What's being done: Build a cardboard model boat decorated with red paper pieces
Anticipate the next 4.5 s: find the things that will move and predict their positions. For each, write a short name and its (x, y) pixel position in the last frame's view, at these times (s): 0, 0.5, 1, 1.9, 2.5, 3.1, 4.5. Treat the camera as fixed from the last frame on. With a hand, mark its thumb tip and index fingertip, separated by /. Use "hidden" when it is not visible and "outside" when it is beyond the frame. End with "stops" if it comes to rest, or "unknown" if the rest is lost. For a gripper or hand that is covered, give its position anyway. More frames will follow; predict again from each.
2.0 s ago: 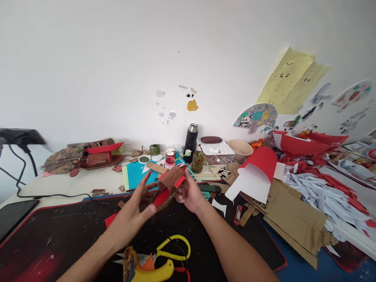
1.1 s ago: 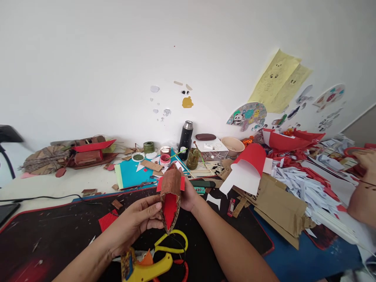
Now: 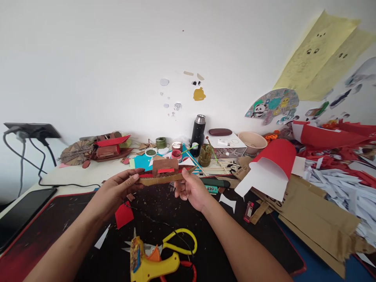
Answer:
cardboard model boat with red deck: (164, 172) (161, 172) (158, 172) (157, 173) (156, 173) (158, 175) (156, 173)
left hand: (141, 175)/(142, 169) (137, 172)/(137, 168) (135, 171)/(136, 167) (134, 171)/(136, 167) (133, 170)/(135, 171) (134, 171)/(135, 174) (132, 169)/(131, 174)
right hand: (183, 167)/(175, 179) (186, 162)/(178, 176) (183, 165)/(181, 176) (182, 167)/(178, 170) (184, 166)/(178, 171) (185, 165)/(180, 173) (185, 165)/(181, 173)

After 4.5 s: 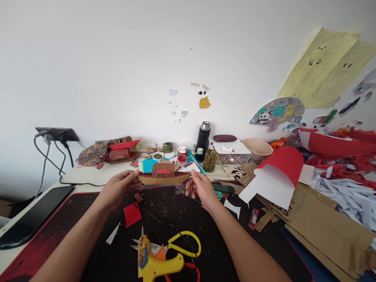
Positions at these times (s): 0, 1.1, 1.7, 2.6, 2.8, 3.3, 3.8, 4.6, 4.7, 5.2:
cardboard model boat with red deck: (163, 175) (134, 167) (140, 170) stops
left hand: (142, 170)/(140, 176) (113, 169)/(112, 171) (123, 171)/(119, 172) (108, 168)/(108, 172) (105, 166)/(103, 173) (117, 171)/(114, 179) (119, 174)/(114, 188) (124, 176)/(119, 188) (124, 176)/(117, 189) (104, 167)/(107, 172)
right hand: (190, 168)/(186, 176) (189, 169)/(183, 174) (187, 169)/(183, 176) (191, 168)/(187, 176) (189, 170)/(186, 180) (168, 196)/(169, 202) (212, 199)/(213, 199) (218, 202)/(219, 201) (218, 202)/(219, 200) (214, 201)/(215, 202)

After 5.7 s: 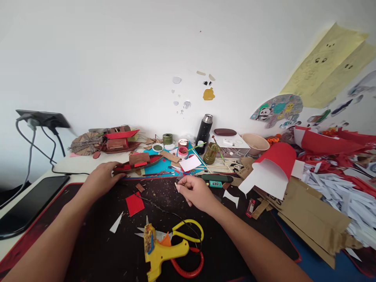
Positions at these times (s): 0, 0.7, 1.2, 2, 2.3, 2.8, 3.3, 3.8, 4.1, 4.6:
cardboard model boat with red deck: (139, 163) (161, 165) (171, 171) (173, 173) stops
short wooden stick: (176, 186) (171, 174) stops
left hand: (125, 171)/(123, 166) (146, 172)/(141, 173) (155, 178)/(148, 180) (157, 180)/(149, 181) (158, 181)/(150, 182) stops
right hand: (176, 186)/(179, 189) (171, 173)/(174, 176) stops

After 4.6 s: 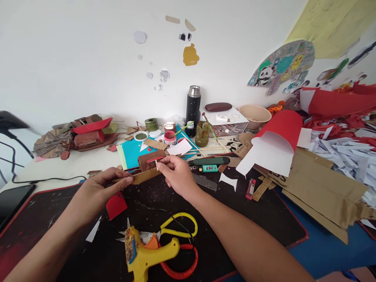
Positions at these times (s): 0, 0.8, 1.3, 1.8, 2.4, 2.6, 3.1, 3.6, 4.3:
cardboard model boat with red deck: (149, 167) (147, 163) (129, 153) (122, 156) stops
short wooden stick: (157, 164) (158, 165) (160, 164) (159, 164) (158, 166) (157, 167) (151, 171) (147, 174) (150, 171)
left hand: (134, 178)/(129, 181) (130, 174)/(126, 175) (107, 164)/(107, 164) (103, 166)/(104, 166) (89, 159)/(90, 161) (83, 159)/(84, 166) (144, 168)/(144, 170) (145, 168)/(143, 175) (145, 172)/(146, 171)
right hand: (156, 163)/(159, 166) (157, 164)/(160, 167) (158, 162)/(163, 166) (157, 162)/(163, 166) (156, 163)/(162, 168) (155, 164)/(162, 169) (152, 173)/(156, 175) (151, 177)/(151, 177) (157, 173)/(155, 176)

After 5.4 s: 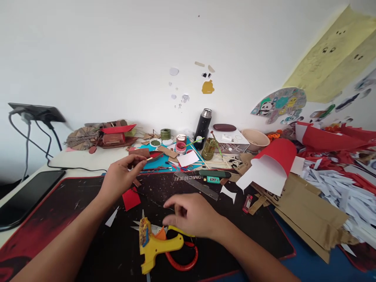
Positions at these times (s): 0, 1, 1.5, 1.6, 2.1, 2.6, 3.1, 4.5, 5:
short wooden stick: (149, 160) hidden hidden (87, 169) (136, 169) (156, 163) (162, 168) (176, 144) (177, 156)
yellow hot glue gun: (154, 244) (102, 193) (110, 184) stops
scissors with red and yellow handles: (173, 234) (173, 234) (173, 234) (173, 234) (169, 236) (171, 229) (178, 215) (182, 173) (180, 178)
right hand: (162, 222)/(164, 209) (112, 203)/(119, 191) (122, 189)/(125, 184) (140, 191)/(141, 189) (173, 258)/(173, 235) (172, 258)/(172, 236) (184, 229)/(179, 218) (187, 167)/(170, 170) (176, 175)/(171, 178)

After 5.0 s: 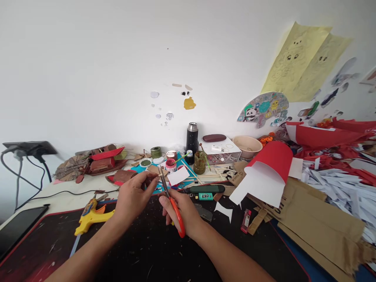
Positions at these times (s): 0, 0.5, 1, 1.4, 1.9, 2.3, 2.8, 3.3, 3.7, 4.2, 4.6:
short wooden stick: (161, 175) (162, 177) (162, 179) (162, 178) (163, 178) (162, 178) (158, 182) (157, 182) (158, 183) (164, 176) (165, 177)
scissors with red and yellow handles: (170, 198) (170, 199) (170, 199) (170, 198) (171, 198) (170, 200) (166, 205) (165, 205) (166, 207) (172, 198) (172, 199)
left hand: (157, 178)/(157, 179) (159, 178)/(159, 179) (159, 179)/(159, 179) (160, 179)/(159, 178) (160, 179)/(160, 179) (154, 179)/(160, 172) (151, 183)/(160, 174) (151, 186)/(160, 173) (152, 185)/(160, 173) (152, 183)/(160, 170) (183, 219)/(180, 184)
right hand: (159, 197)/(156, 201) (158, 199)/(157, 201) (158, 199)/(158, 202) (158, 200)/(158, 200) (159, 198)/(160, 202) (159, 199)/(161, 205) (156, 205)/(159, 213) (158, 205)/(160, 214) (158, 206)/(159, 213) (165, 199)/(162, 204) (167, 197)/(166, 204)

